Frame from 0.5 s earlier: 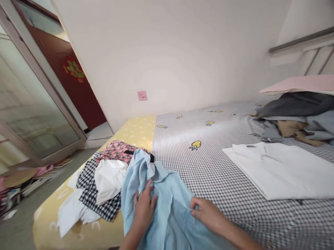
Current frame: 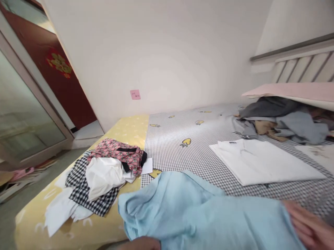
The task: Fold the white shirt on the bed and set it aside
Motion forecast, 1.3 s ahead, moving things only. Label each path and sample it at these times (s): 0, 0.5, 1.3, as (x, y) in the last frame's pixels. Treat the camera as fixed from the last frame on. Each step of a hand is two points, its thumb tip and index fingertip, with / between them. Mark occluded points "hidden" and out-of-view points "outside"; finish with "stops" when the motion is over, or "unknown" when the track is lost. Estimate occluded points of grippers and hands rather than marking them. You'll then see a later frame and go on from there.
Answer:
light blue shirt: (201, 215) (191, 220) (198, 239)
left hand: (155, 249)/outside (144, 195)/(142, 189) (119, 182)/(125, 180)

